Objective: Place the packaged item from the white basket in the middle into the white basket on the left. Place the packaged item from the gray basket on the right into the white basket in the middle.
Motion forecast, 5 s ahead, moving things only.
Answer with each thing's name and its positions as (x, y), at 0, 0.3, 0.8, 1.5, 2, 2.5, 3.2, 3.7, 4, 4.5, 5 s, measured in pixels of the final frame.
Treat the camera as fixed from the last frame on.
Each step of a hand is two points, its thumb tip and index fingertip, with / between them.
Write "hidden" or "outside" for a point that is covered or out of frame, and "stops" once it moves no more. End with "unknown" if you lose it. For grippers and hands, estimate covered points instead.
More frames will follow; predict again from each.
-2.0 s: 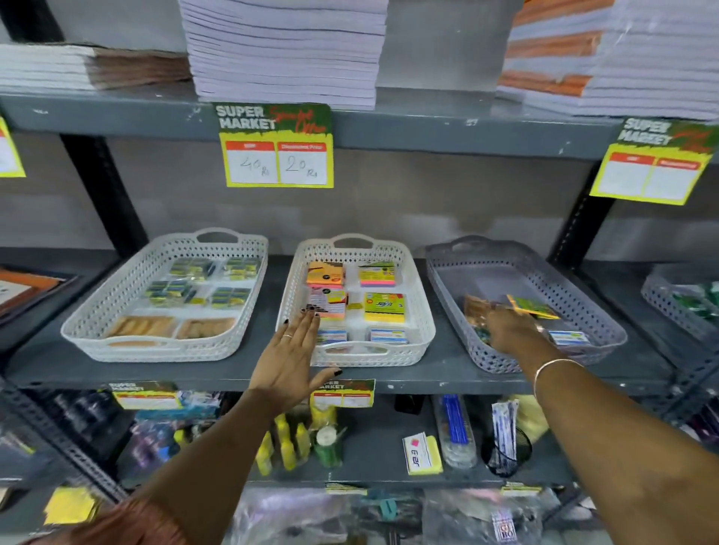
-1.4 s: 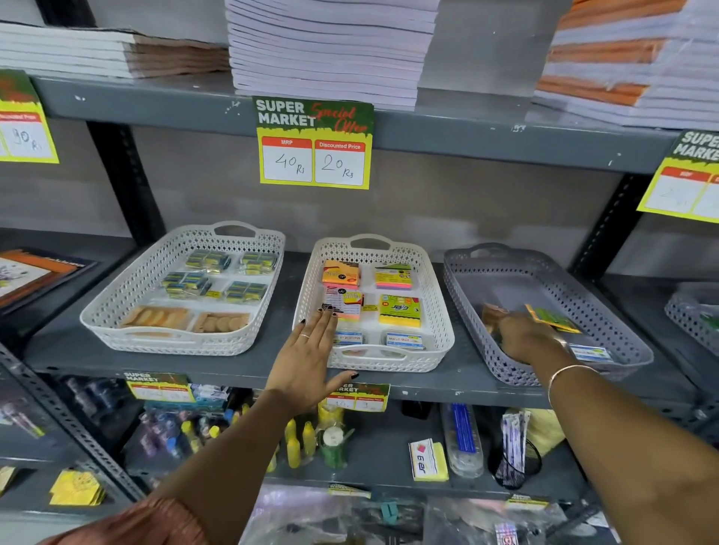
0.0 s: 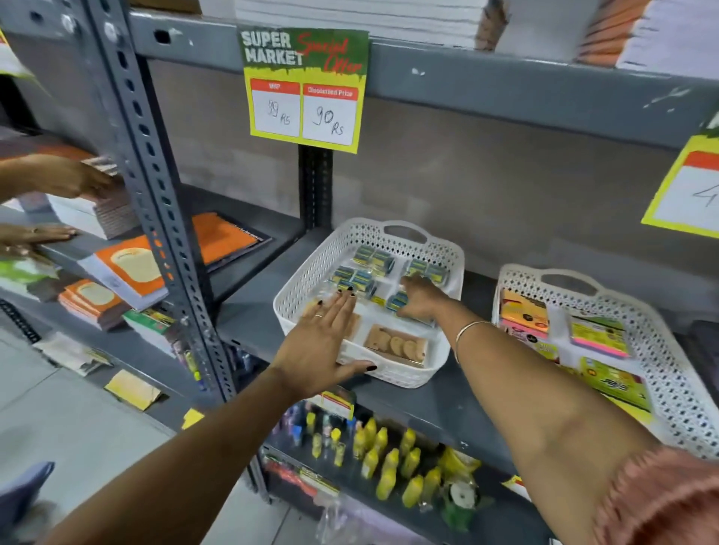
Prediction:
tan box of pale wooden pieces: hidden hidden outside outside outside (402, 287) (329, 307) (320, 305) stops
left hand: (378, 360)/(351, 292) (381, 361)/(353, 292) (521, 390)/(478, 319) (593, 472)/(540, 387) (574, 455)/(533, 369) (323, 352)/(300, 291) (321, 358)/(302, 293) (473, 389)/(442, 314) (597, 469)/(559, 384) (599, 482)/(558, 393) (594, 480)/(554, 394)
right hand: (396, 313)/(402, 281) (403, 303)/(410, 267) (629, 323)/(632, 299) outside outside (408, 301)/(424, 277) (339, 320)/(354, 282) (584, 310)/(592, 289) outside outside outside

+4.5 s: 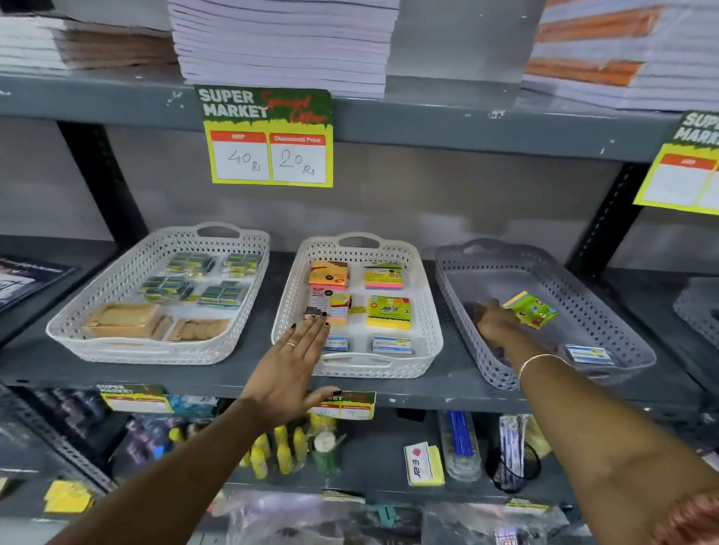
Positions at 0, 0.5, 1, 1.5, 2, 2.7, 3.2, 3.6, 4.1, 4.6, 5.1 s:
tan box of round wooden discs: (476, 314) (482, 280) (252, 257) (184, 323) (193, 324) stops
clear pin box with blue label: hidden hidden (514, 357) (514, 357) (514, 357) (500, 323) (490, 299) (329, 301) (303, 334) (327, 337) (327, 337)
clear pin box with blue label: (588, 355) (588, 355) (588, 355) (588, 355) (588, 355) (588, 355) (588, 355) (588, 355) (588, 355) (588, 355) (599, 344)
left hand: (341, 377)/(319, 325) (340, 378)/(320, 327) (186, 339)/(157, 307) (166, 357)/(140, 306) (176, 350)/(146, 307) (329, 382)/(305, 336) (327, 381)/(302, 335) (292, 381)/(256, 328) (290, 384)/(267, 340) (289, 376)/(261, 327) (395, 364)/(367, 318)
right hand: (476, 314)/(487, 306) (470, 289)/(493, 281) (269, 277)/(253, 259) (170, 339)/(191, 309) (249, 286)/(253, 256) (505, 348)/(517, 340) (493, 300)/(505, 293) (334, 311)/(339, 296) (315, 344)/(316, 322) (413, 275)/(423, 276) (563, 336)/(573, 324)

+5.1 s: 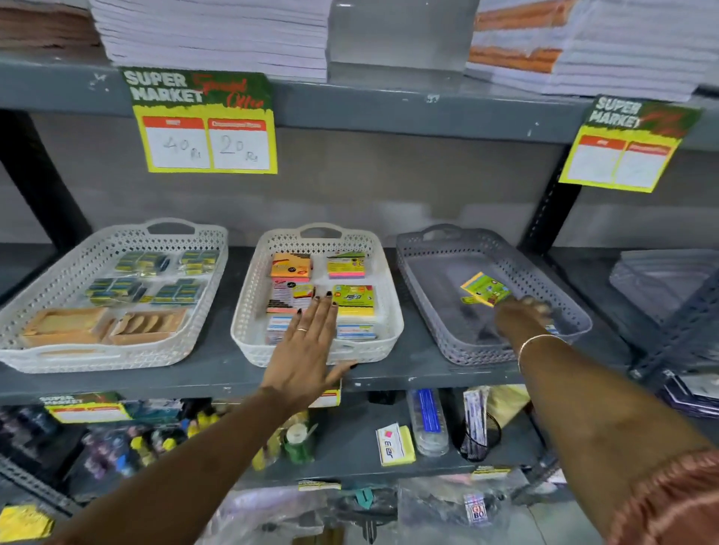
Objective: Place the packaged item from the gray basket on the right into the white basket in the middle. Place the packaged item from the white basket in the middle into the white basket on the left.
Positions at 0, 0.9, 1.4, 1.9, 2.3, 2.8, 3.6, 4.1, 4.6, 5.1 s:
clear pin box with blue label: (544, 316) (448, 267) (346, 313) (351, 325) (357, 324) stops
green-yellow sticky note packet: (485, 289) (485, 289) (485, 289) (485, 289) (485, 289) (485, 289) (466, 300) (472, 308) (450, 270) (345, 274)
left hand: (356, 349)/(328, 306) (354, 353)/(328, 305) (297, 364)/(272, 316) (289, 367)/(276, 308) (296, 362)/(274, 312) (298, 361)/(273, 316) (297, 360)/(274, 317) (297, 360)/(273, 318) (294, 364)/(275, 310) (287, 369)/(272, 308)
right hand: (513, 311)/(522, 299) (451, 282)/(463, 263) (340, 326)/(351, 306) (338, 325)/(352, 303) (441, 283)/(461, 275) (443, 295)/(476, 291) (474, 311)/(480, 292) (454, 320)/(476, 308) (435, 272)/(458, 269) (348, 294)/(353, 263)

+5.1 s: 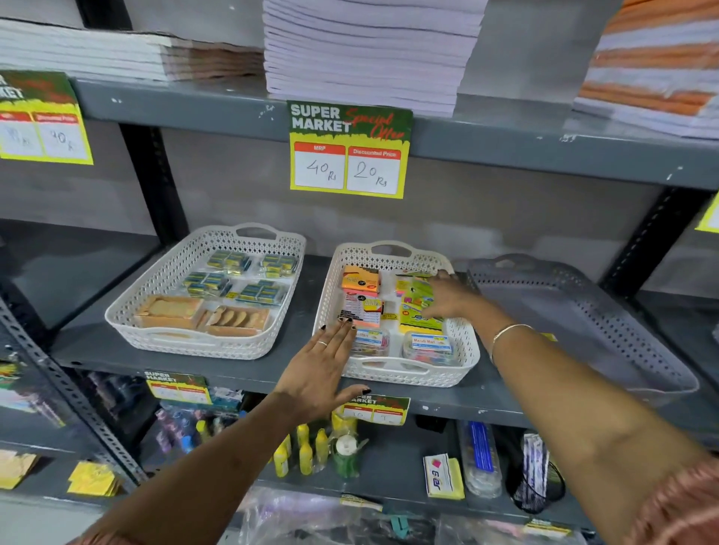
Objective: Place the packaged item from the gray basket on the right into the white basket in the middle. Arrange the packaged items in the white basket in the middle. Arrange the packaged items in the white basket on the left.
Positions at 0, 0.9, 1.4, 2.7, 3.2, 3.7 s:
tan box of pale wooden pieces: (170, 310) (170, 310) (170, 310) hidden hidden (185, 318)
green-yellow sticky note packet: (419, 294) (413, 318) (420, 319) stops
left hand: (369, 382)/(354, 320) (365, 305)/(363, 283) (383, 315)/(376, 270) unknown
right hand: (420, 314)/(426, 284) (416, 336)/(414, 303) (404, 312)/(410, 281) (225, 330)/(233, 301) (224, 307)/(241, 281) (260, 312)/(264, 280)

